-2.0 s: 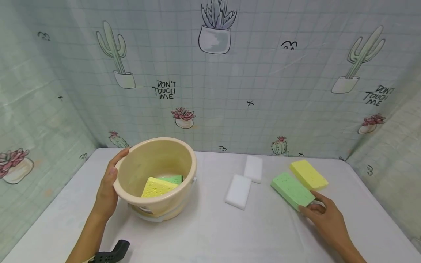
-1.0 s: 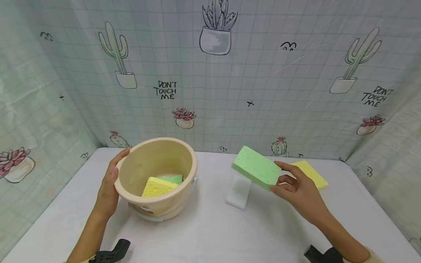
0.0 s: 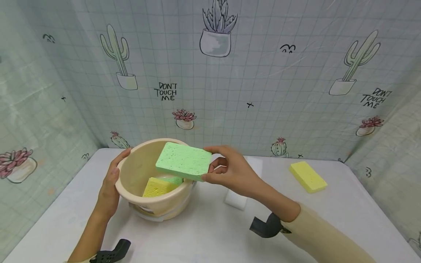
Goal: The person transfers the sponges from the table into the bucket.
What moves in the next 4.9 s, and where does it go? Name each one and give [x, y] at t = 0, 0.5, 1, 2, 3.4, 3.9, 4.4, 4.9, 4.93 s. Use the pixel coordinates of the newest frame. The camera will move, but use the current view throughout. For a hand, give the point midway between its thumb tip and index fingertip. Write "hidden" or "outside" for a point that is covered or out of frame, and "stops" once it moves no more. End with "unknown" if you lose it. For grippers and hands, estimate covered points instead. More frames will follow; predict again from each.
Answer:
green sponge: [184, 161] [157, 166] [152, 177] [157, 181] [161, 175] stops
right hand: [202, 165] [173, 166] [167, 172] [167, 172] [233, 159] [280, 166] [307, 174] [321, 179] [321, 179]

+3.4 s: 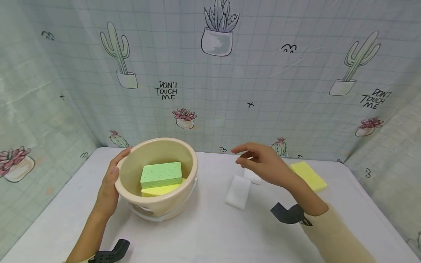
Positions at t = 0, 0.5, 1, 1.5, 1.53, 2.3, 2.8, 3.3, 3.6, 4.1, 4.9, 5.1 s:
yellow sponge: [309, 176] [309, 176] [309, 176] [309, 176] [309, 176] [308, 174] [306, 174] [301, 169] [293, 165] [270, 156] [226, 146] [210, 146]
right hand: [234, 158] [280, 166] [307, 174] [321, 180] [321, 180] [319, 183] [318, 182] [312, 177] [305, 172] [283, 163] [238, 153] [224, 152]

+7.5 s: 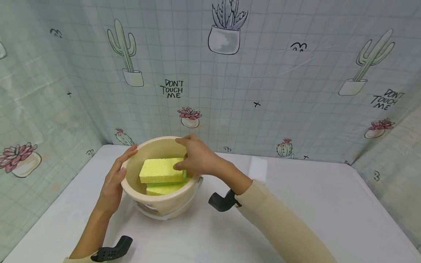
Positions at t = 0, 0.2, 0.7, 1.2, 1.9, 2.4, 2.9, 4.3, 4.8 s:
white sponge: [243, 191] [243, 191] [243, 191] [243, 191] [243, 191] [243, 191] [243, 192] [238, 210] [241, 200]
right hand: [173, 153] [175, 150] [202, 145] [223, 154] [247, 175] [249, 188] [247, 192] [248, 208] [251, 201]

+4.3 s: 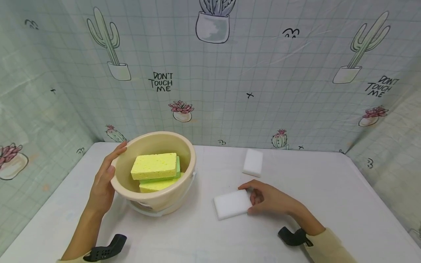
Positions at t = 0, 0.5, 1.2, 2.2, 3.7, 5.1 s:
white sponge: [232, 204] [235, 194] [223, 168] [165, 158] [154, 168] [156, 185]
right hand: [243, 201] [246, 193] [237, 171] [181, 158] [168, 165] [211, 155]

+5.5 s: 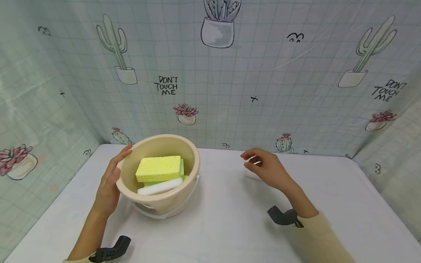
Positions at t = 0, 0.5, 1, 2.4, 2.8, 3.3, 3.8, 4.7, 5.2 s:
white sponge: [252, 173] [252, 173] [257, 166] [254, 173] [253, 174] [252, 172] [248, 161] [215, 144] [186, 147]
right hand: [242, 162] [261, 160] [264, 159] [264, 169] [262, 173] [262, 173] [259, 164] [229, 146] [200, 146]

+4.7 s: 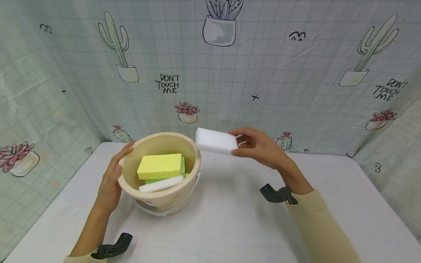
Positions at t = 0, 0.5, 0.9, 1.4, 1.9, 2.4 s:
white sponge: [216, 142] [188, 145] [167, 148] [158, 154] [157, 156] [159, 160]
right hand: [230, 145] [202, 144] [181, 147] [170, 153] stops

